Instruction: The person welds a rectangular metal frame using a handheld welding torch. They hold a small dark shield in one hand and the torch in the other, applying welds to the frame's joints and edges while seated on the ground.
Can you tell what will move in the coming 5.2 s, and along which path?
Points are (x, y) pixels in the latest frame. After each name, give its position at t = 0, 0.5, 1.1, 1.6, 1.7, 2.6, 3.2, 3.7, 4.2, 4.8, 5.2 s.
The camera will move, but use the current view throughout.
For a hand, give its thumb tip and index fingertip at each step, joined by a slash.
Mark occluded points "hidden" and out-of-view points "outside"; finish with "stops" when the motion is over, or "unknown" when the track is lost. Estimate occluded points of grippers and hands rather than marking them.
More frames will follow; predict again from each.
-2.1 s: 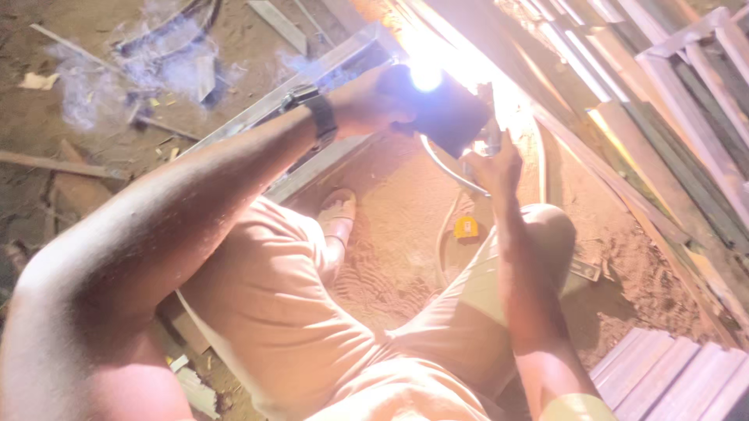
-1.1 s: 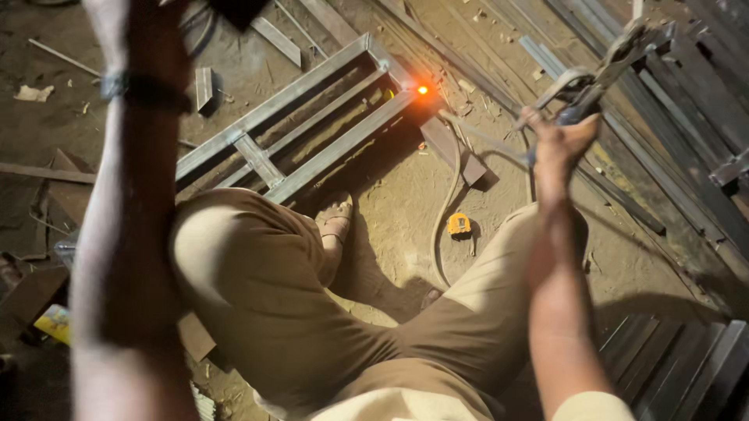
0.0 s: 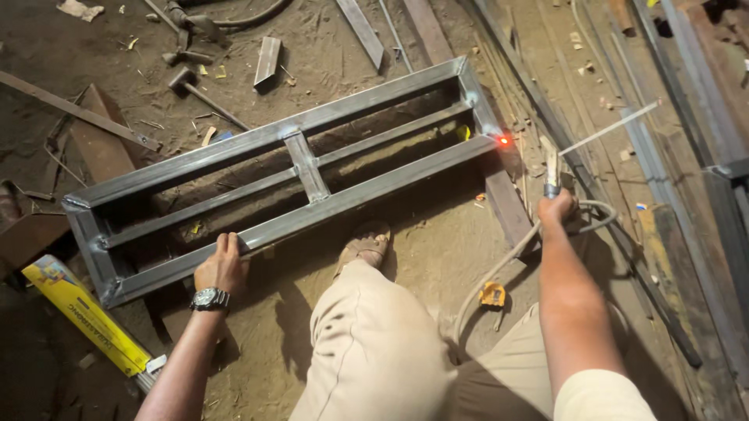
rectangular steel tube frame: (304, 167) (309, 168) (310, 167) (289, 163) (290, 158) (312, 131) (314, 134) (305, 149) (359, 185) stops
welding torch (electrode holder): (551, 175) (531, 184) (531, 184) (531, 184) (531, 184) (544, 175) (544, 173) (560, 137) outside (694, 148) (662, 126)
small dark square welding shield: hidden hidden hidden hidden hidden hidden hidden hidden (182, 151) (493, 23) (450, 4)
left hand: (248, 261)/(233, 234) (245, 249)/(240, 235) (247, 245)/(241, 238) (184, 220)/(174, 203) (170, 205)/(163, 189) (160, 162)/(135, 126) (159, 165)/(121, 116) (164, 164)/(116, 117) (120, 45)/(160, 63) outside outside
right hand: (538, 191)/(549, 188) (448, 182)/(453, 150) (408, 189)/(402, 171) (409, 140)/(401, 116) (406, 127)/(398, 99) (526, 195)/(536, 190) (528, 187)/(542, 177) (551, 170)/(573, 156) (722, 175)/outside (615, 179)/(664, 161) (588, 161)/(676, 126)

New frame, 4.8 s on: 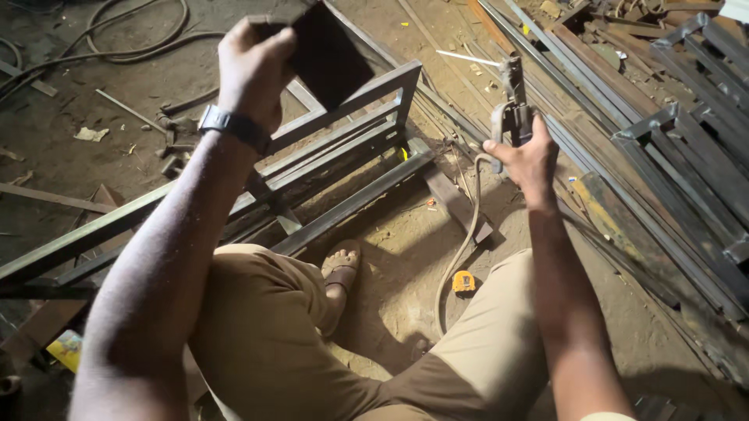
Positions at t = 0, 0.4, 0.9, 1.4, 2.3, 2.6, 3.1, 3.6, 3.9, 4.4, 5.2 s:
welding torch (electrode holder): (515, 103) (495, 95) (481, 96) (484, 94) stops
small dark square welding shield: (326, 56) (316, 56) (369, 40) (415, 81) (422, 77) (432, 93) (434, 94) (388, 57) (363, 37) (365, 41) (369, 42)
left hand: (289, 30)/(288, 21) (283, 52)/(282, 57) (340, 68)/(334, 58) (377, 98)/(372, 89) (386, 101)/(381, 87) (393, 115)/(388, 104) (392, 114)/(395, 95) (387, 111)/(387, 90) (354, 76)/(346, 60) (356, 77)/(347, 62) (383, 114)/(379, 85)
right hand: (488, 143)/(515, 121) (469, 137)/(518, 96) (461, 143)/(507, 96) (462, 138)/(512, 90) (463, 139)/(510, 95) (462, 140)/(509, 94) (463, 140)/(511, 93) (466, 139)/(506, 95) (470, 138)/(521, 95) (466, 142)/(515, 99) (469, 144)/(491, 99)

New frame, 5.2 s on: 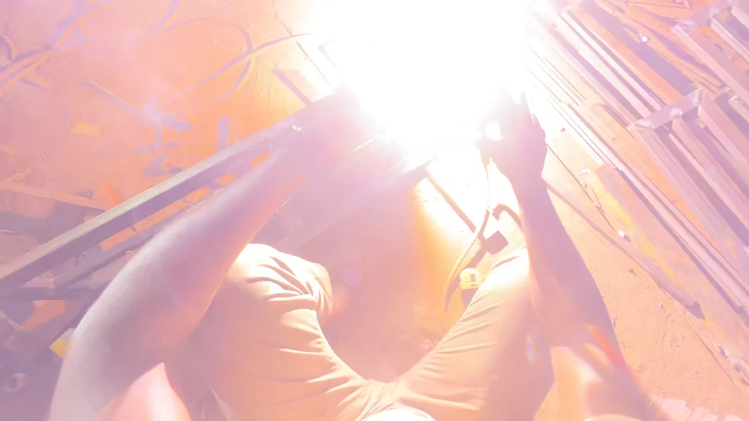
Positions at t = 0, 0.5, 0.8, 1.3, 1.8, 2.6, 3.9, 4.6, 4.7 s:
welding torch (electrode holder): (498, 92) (498, 92) (499, 93) (499, 92) (501, 93) (498, 94) (411, 179) stops
small dark square welding shield: (370, 34) (374, 35) (407, 49) (437, 86) (377, 37) (436, 89) (330, 79) (408, 126) (414, 132)
left hand: (385, 111)/(381, 80) (360, 73)/(351, 54) (380, 87)/(372, 70) (399, 112)/(395, 96) (361, 74)/(350, 54) (401, 110)/(399, 90) (320, 113)/(314, 86) (372, 150)/(377, 129) (377, 155)/(383, 135)
right hand: (476, 140)/(501, 94) (475, 137)/(527, 91) (475, 137)/(528, 92) (476, 140)/(524, 92) (477, 137)/(530, 91) (475, 139)/(523, 92) (413, 203)/(425, 192) (405, 187)/(423, 173) (405, 186)/(420, 163)

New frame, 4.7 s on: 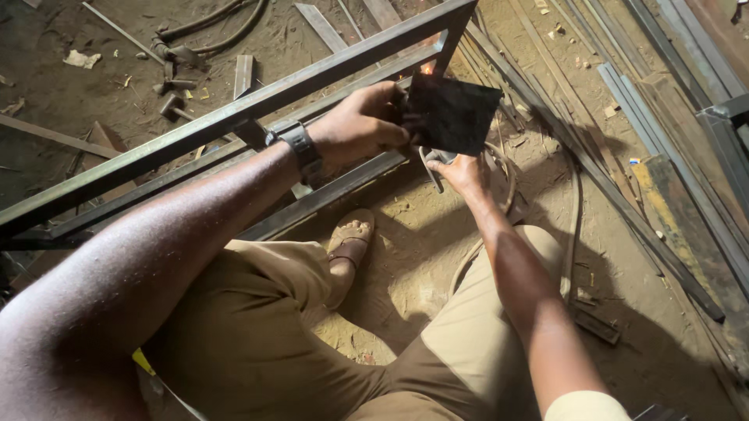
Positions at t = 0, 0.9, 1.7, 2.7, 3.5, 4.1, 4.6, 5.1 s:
welding torch (electrode holder): (438, 157) hidden (425, 144) (432, 160) (431, 159) (431, 148) (431, 141) (437, 154)
small dark square welding shield: (452, 113) (364, 56) (353, 33) (446, 118) (445, 118) (446, 115) (387, 50) (448, 113)
left hand: (403, 138)/(413, 112) (333, 84)/(330, 63) (332, 75)/(329, 49) (399, 130)/(406, 111) (396, 121)/(402, 101) (394, 113)/(397, 92) (366, 90)/(359, 68) (401, 131)/(410, 110)
right hand: (428, 164)/(449, 140) (425, 176)/(443, 162) (424, 171)/(439, 160) (427, 166)/(443, 148) (428, 165)/(441, 145) (428, 164)/(442, 158) (429, 168)/(446, 159) (427, 165)/(442, 151)

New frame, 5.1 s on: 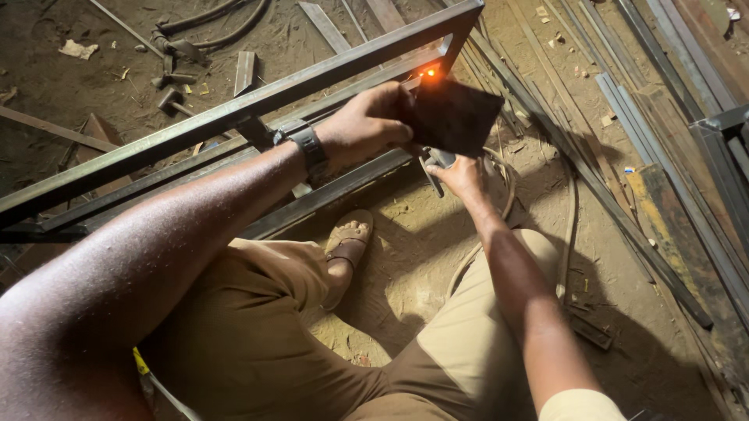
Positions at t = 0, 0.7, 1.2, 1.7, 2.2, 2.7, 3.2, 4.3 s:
welding torch (electrode holder): (438, 157) (458, 168) (434, 161) (433, 161) (434, 154) (433, 156) (432, 145) (437, 157)
small dark square welding shield: (454, 116) (447, 110) (447, 116) (447, 120) (448, 117) (447, 119) (397, 56) (449, 117)
left hand: (406, 132)/(416, 112) (404, 130)/(412, 112) (394, 132)/(400, 112) (401, 133)/(405, 111) (398, 117)/(402, 94) (400, 114)/(404, 91) (373, 92)/(368, 73) (408, 131)/(416, 116)
right hand: (428, 167)/(443, 153) (452, 149)/(454, 149) (427, 167)/(442, 164) (426, 169)/(443, 156) (429, 167)/(448, 174) (432, 171)/(441, 165) (427, 171)/(445, 163) (430, 168)/(449, 152)

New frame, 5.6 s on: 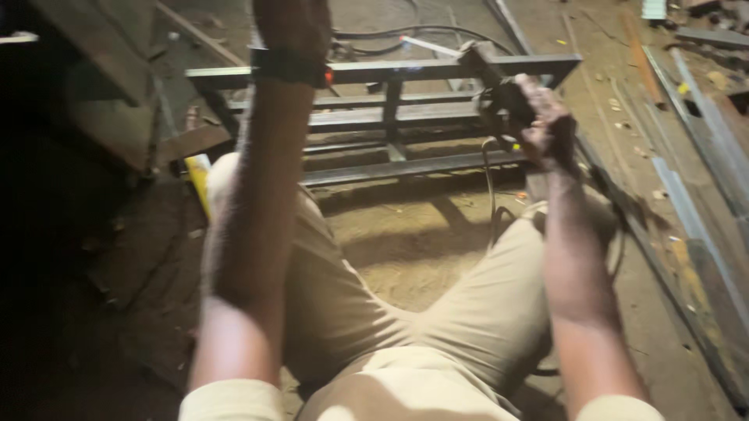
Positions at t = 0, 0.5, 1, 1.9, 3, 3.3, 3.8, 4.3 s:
welding torch (electrode holder): (497, 89) (444, 17) (224, 9) (206, 24) (197, 32) (195, 26) (205, 26) (198, 30)
small dark square welding shield: hidden hidden (74, 87) (91, 113) (154, 86) (171, 79) (101, 114) (160, 80)
left hand: outside (141, 8)/outside (101, 125)/(83, 123) (114, 133)/(105, 137) (173, 122)/(166, 109) (173, 117)/(159, 103) (129, 136)/(118, 139) (164, 118)/(150, 104)
right hand: (513, 117)/(522, 76) outside (254, 56)/outside (248, 70)/(206, 7) (234, 69)/(198, 29) (236, 72)/(201, 30) (247, 74)/(209, 10) (236, 73)/(202, 19)

